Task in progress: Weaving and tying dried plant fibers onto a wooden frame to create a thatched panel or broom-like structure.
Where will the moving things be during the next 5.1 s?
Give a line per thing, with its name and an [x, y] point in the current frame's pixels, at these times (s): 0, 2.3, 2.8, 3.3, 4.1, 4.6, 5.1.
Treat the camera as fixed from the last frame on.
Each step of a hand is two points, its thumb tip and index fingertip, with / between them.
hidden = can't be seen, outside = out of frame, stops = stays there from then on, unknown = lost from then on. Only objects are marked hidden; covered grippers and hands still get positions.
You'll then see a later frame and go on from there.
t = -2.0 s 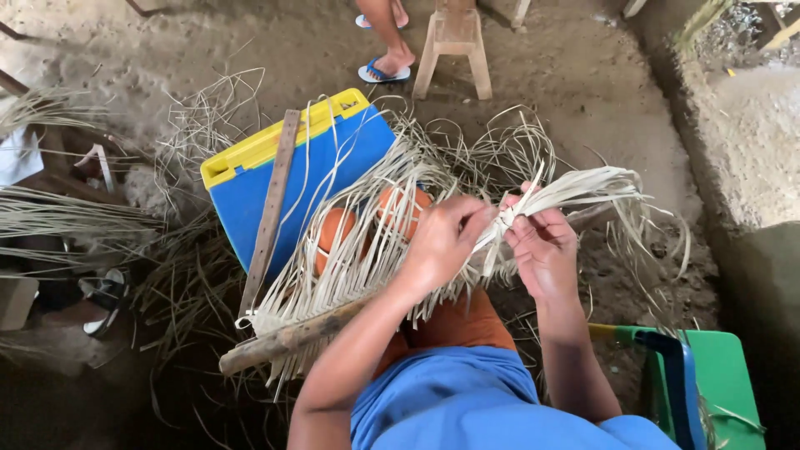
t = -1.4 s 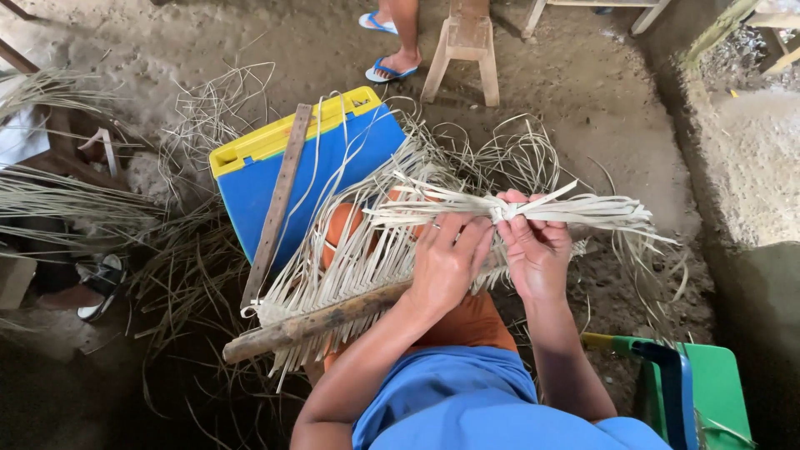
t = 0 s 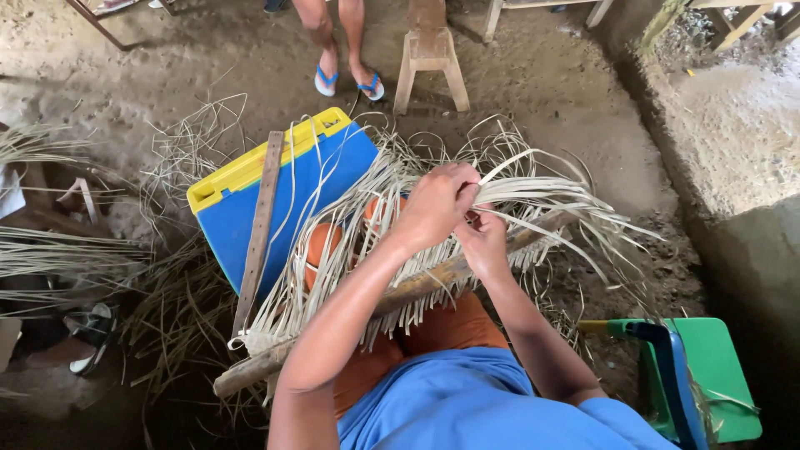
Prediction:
tied bundle of dried fibers: [500, 194] outside hidden hidden hidden hidden hidden
long pale fiber strip: hidden hidden hidden [266, 251] [278, 233] [322, 107] [205, 160]
long pale fiber strip: hidden hidden hidden [244, 262] [146, 422] outside hidden
right hand: [452, 223]/[454, 214] outside unknown

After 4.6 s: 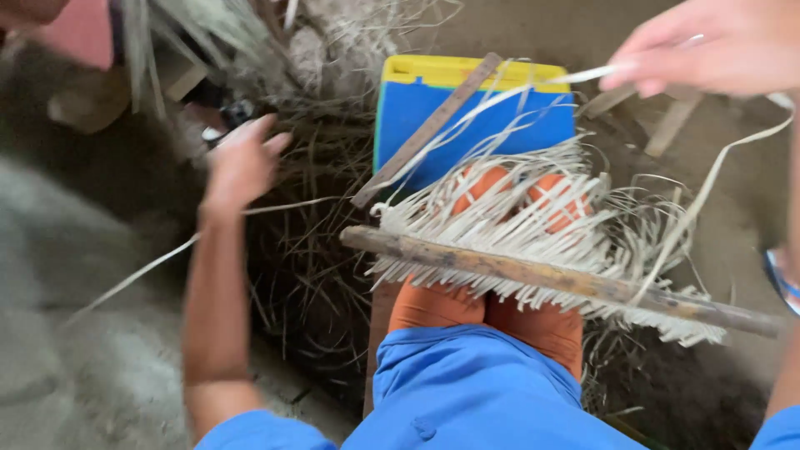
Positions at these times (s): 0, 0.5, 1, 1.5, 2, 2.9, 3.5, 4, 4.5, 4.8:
long pale fiber strip: [588, 75] [448, 47] [393, 101] [338, 180] [346, 206] [348, 223] [350, 254] [342, 252] [307, 224] [340, 208]
wooden pole with woven fiber panel: [560, 280] [560, 280] [560, 280] [560, 280] [560, 280] [507, 264] stops
left hand: [279, 148]/[263, 130] [317, 112]/[335, 126] [303, 138]/[325, 138] [305, 179]/[315, 183] [348, 208]/[351, 204] [354, 228]/[351, 222] [361, 253]/[357, 255] [372, 255]/[375, 256] [299, 226]/[299, 215] [333, 202]/[334, 196]
right hand: [644, 70]/[623, 82] [538, 26]/[536, 32] unknown

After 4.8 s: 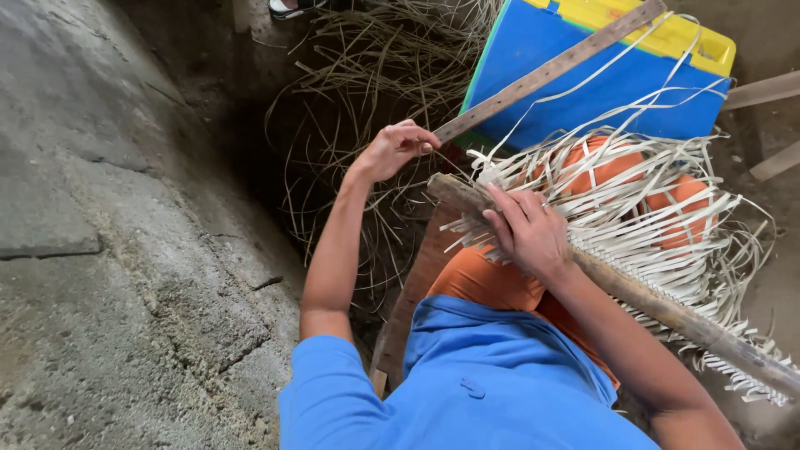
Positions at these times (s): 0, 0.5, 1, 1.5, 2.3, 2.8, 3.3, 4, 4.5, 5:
long pale fiber strip: [448, 160] [464, 174] [466, 163] [463, 163] [459, 192] [465, 194] [466, 195] [465, 196] [467, 199] [463, 203]
wooden pole with woven fiber panel: [619, 284] [630, 285] [620, 282] [614, 280] [605, 282] [609, 287] [609, 289] [604, 289] [609, 284] [608, 272]
left hand: [432, 149]/[437, 142] [500, 201]/[487, 200] [456, 148]/[460, 155] [459, 153]/[461, 151] [443, 199]/[447, 198] [466, 198]/[460, 210] [470, 198]/[465, 211] [469, 197]/[464, 211] [468, 200]/[464, 213] [443, 217]/[455, 216]
right hand: [488, 209]/[488, 187] [501, 203]/[499, 198] [500, 201]/[499, 192] [494, 200]/[497, 184] [472, 215]/[478, 197] [472, 216]/[475, 203] [466, 212]/[472, 202] [467, 218]/[470, 190] [470, 220]/[472, 193] [465, 215]/[469, 194]

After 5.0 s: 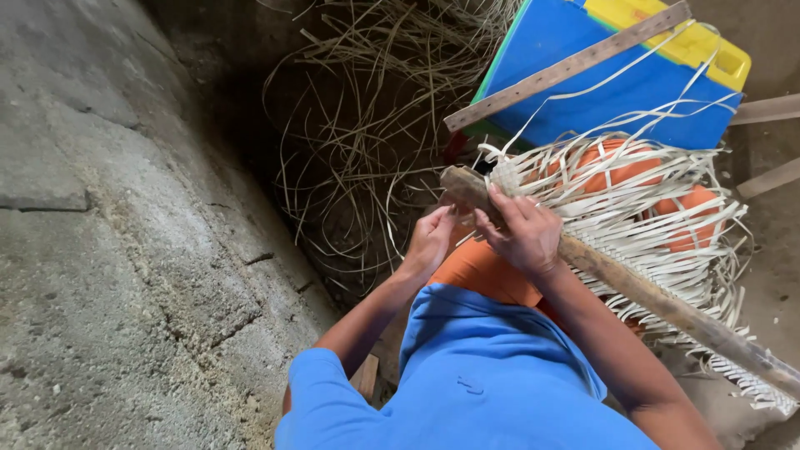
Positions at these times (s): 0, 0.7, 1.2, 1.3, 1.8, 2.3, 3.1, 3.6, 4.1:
left hand: [458, 212]/[471, 212] [443, 226]/[449, 230] [471, 193]/[469, 193] [475, 196]/[477, 191] [494, 174]/[484, 173] [479, 174]/[479, 176] [462, 228]/[463, 215] [444, 234]/[440, 241] [468, 226]/[460, 244]
right hand: [482, 212]/[490, 191] [485, 211]/[488, 194] [487, 207]/[496, 203] [486, 208]/[498, 208] [484, 209]/[490, 196] [487, 214]/[490, 198] stops

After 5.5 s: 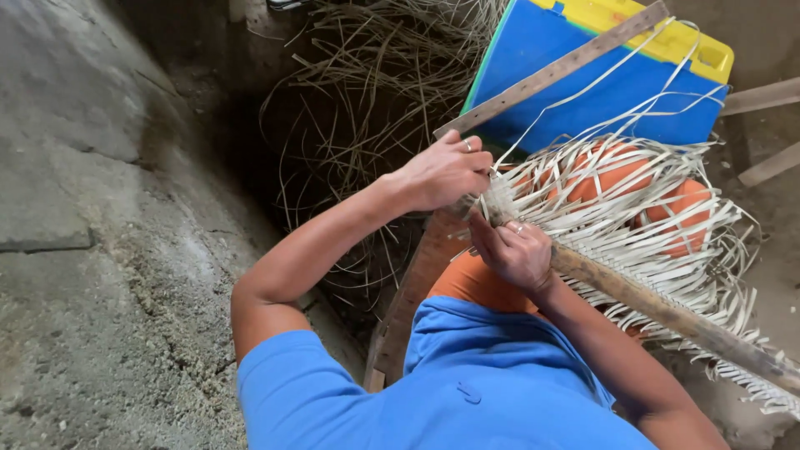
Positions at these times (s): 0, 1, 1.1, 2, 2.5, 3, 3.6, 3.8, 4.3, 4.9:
long pale fiber strip: [476, 202] [475, 204] [475, 203] [436, 246] [423, 255] [478, 257] [509, 253] [507, 253] [499, 241] [490, 232]
left hand: [482, 188]/[473, 186] [477, 181]/[479, 182] [476, 182]/[478, 184] [416, 271]/[404, 289] [398, 289]/[395, 298] [482, 304]/[472, 320] [483, 248]/[491, 242] [490, 234]/[489, 233] [469, 238]/[486, 231] [460, 241]/[475, 236]
right hand: [478, 230]/[470, 210] [476, 228]/[469, 212] [477, 228]/[470, 213] [476, 223]/[472, 207] [475, 223]/[472, 207] [472, 228]/[466, 209] [490, 228]/[482, 215] [490, 232]/[482, 222] [499, 202]/[495, 197] [495, 188]/[493, 191]

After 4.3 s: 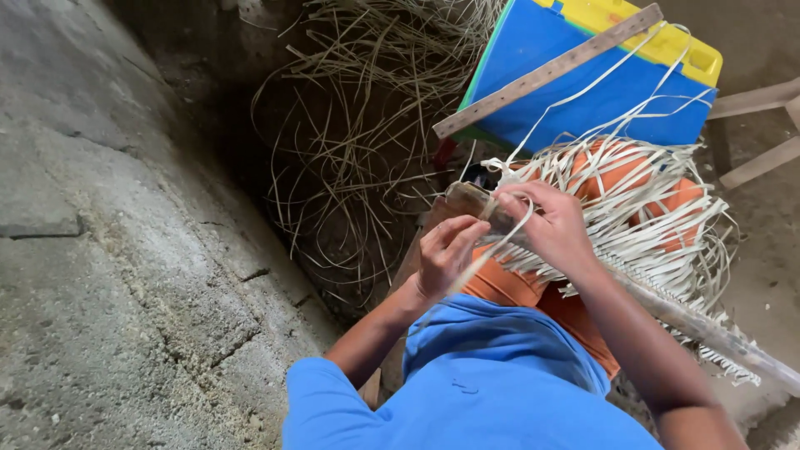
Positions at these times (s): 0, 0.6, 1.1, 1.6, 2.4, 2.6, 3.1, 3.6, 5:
long pale fiber strip: [502, 238] [493, 228] [494, 222] [481, 217] [481, 215] [481, 215] [482, 218] [479, 216] [482, 205]
left hand: [473, 234]/[489, 228] [465, 237]/[479, 233] [442, 239]/[449, 246] [311, 247]/[327, 241] [468, 224]/[465, 222] [459, 226]/[462, 226] [455, 227]/[457, 233] [452, 229]/[453, 232] [508, 181]/[494, 181]
right hand: [503, 198]/[498, 194] [497, 186]/[495, 188] [502, 183]/[498, 180] [503, 177]/[497, 177] [496, 179]/[492, 180] stops

